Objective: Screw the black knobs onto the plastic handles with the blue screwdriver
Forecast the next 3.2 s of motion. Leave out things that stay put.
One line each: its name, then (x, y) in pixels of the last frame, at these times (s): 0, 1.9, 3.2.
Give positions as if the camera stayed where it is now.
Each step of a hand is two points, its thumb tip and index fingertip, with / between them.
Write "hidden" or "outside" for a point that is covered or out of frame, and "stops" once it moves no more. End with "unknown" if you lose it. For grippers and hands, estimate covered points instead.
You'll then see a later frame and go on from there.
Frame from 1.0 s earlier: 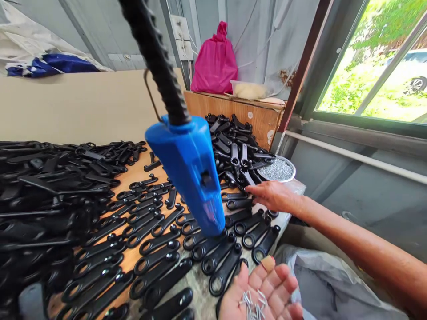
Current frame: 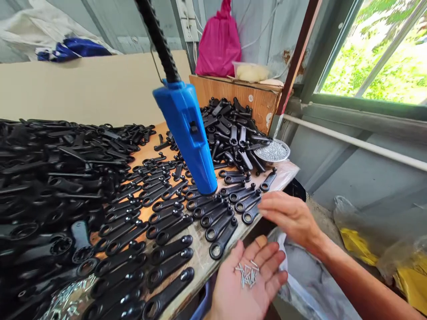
handful of small silver screws: (248, 275) (244, 285) (229, 252)
left hand: (247, 241)/(264, 240) (242, 242)/(265, 241) (227, 224)/(246, 220)

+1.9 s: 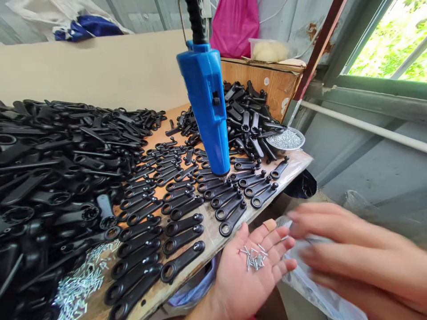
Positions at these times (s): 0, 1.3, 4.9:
handful of small silver screws: (254, 258) (239, 229) outside
left hand: (253, 221)/(277, 221) (238, 205)/(257, 202) (126, 311)/outside

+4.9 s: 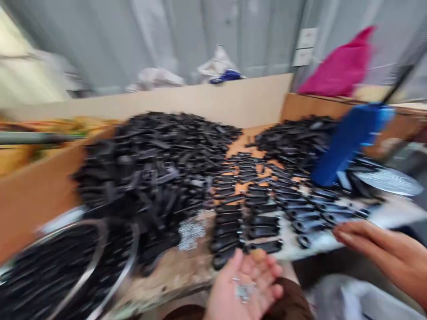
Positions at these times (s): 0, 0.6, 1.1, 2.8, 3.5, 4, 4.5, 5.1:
handful of small silver screws: (244, 291) (269, 265) (276, 262) (305, 242) (325, 280) (325, 266) (317, 261) (331, 284)
left hand: (248, 252)/(264, 256) (260, 239)/(285, 237) (270, 238)/(290, 236) (302, 223)/(322, 228) (312, 244)/(346, 246) (321, 237)/(346, 244) (312, 232)/(337, 240) (320, 244)/(348, 256)

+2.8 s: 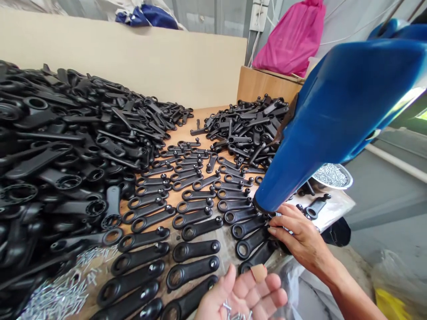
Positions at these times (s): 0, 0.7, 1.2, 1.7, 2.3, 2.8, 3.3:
handful of small silver screws: (237, 313) outside outside outside outside outside outside
left hand: (239, 266)/(264, 270) (253, 282)/(292, 299) (262, 290)/(291, 298) (251, 278)/(281, 286) (262, 287)/(293, 317) (258, 295)/outside (260, 293)/(293, 318)
right hand: (272, 224)/(269, 229) outside (307, 259)/(298, 267) (283, 239)/(274, 249) outside outside unknown

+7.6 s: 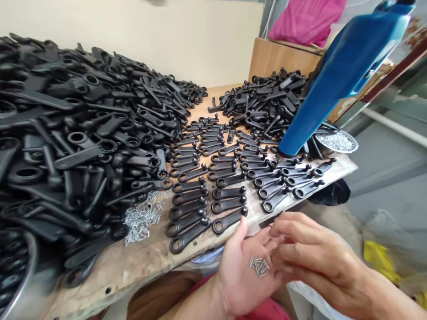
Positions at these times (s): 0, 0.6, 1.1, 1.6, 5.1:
handful of small silver screws: (259, 266) (230, 296) (249, 264) (248, 274) hidden
left hand: (246, 216)/(285, 223) (221, 230)/(249, 243) (239, 217)/(270, 224) (235, 218)/(277, 229) unknown
right hand: (287, 266)/(277, 274) (226, 281)/(226, 302) (262, 256)/(246, 261) (266, 271)/(253, 278) (262, 137)/(262, 139)

